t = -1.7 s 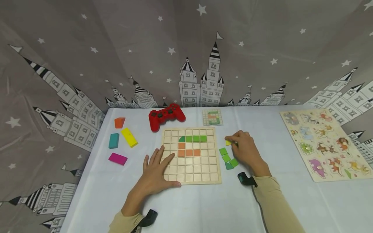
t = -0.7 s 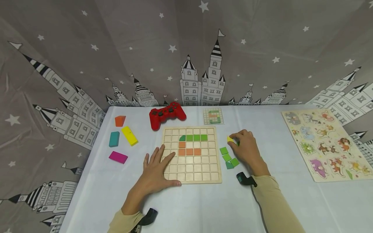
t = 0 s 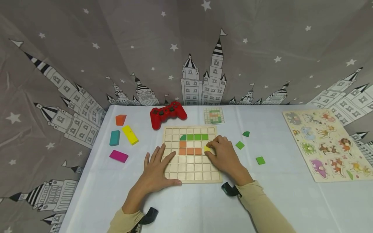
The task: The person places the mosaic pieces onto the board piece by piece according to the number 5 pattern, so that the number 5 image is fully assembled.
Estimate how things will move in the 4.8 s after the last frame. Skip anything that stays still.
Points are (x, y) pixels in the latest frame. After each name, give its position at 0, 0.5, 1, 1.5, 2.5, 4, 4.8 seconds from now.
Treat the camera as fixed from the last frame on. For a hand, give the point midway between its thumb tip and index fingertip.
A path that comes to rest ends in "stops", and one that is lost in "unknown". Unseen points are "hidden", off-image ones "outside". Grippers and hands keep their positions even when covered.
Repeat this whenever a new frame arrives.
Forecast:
light green square tile: (240, 145) (240, 145) (240, 145) (239, 145) (226, 148) (205, 159) (206, 159)
right hand: (200, 150) (198, 152) (199, 150) (229, 146) (218, 148) (199, 159) (217, 159)

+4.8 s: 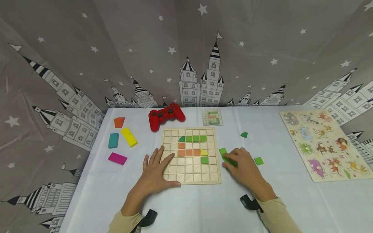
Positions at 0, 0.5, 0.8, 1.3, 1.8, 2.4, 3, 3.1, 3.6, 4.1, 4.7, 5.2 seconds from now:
light green square tile: (259, 161) (259, 161) (259, 161) (257, 162) (227, 163) (207, 166) stops
right hand: (216, 160) (250, 161) (252, 162) (248, 163) (219, 165) (199, 168) (198, 170) (198, 170) (204, 164) (226, 158) (218, 167) (217, 168)

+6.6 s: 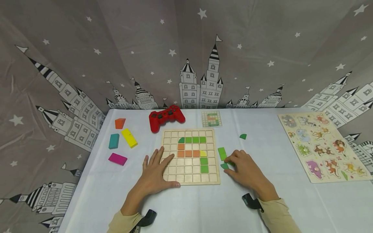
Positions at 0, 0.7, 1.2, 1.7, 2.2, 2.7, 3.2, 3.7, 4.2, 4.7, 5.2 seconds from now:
dark green quarter-circle tile: (224, 166) (206, 177) stops
light green square tile: (233, 162) (233, 162) (233, 162) (233, 162) (233, 162) (232, 162) (233, 160) (207, 170) (196, 178) stops
right hand: (217, 167) (199, 177) (197, 179) (196, 178) (198, 175) (221, 164) (226, 162) (199, 171) (189, 178) (190, 178) (196, 174)

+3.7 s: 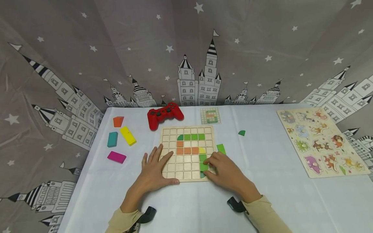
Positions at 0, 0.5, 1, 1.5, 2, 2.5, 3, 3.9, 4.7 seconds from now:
light green square tile: (206, 167) (195, 175) stops
light green square tile: (223, 152) (223, 152) (223, 152) (223, 152) (223, 152) (226, 152) (218, 153) (187, 176) (187, 175)
right hand: (198, 168) (188, 175) (189, 175) (195, 171) (215, 155) (220, 153) (211, 155) (181, 176) (186, 172)

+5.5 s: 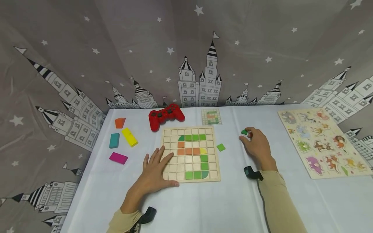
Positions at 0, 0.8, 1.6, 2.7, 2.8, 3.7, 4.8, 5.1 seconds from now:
dark green quarter-circle tile: (244, 132) (243, 135) (214, 144) (181, 175) stops
right hand: (236, 134) (237, 134) (207, 145) (174, 176) (174, 176) (194, 155) (214, 149) (214, 148)

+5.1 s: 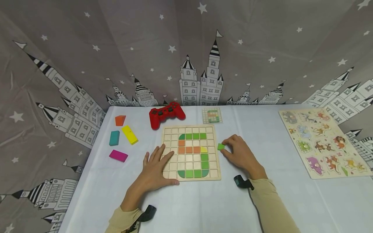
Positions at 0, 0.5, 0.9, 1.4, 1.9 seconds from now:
light green square tile: (221, 147) (222, 144) (191, 159) (182, 166) hidden
right hand: (214, 147) (214, 145) (185, 159) (175, 165) unknown

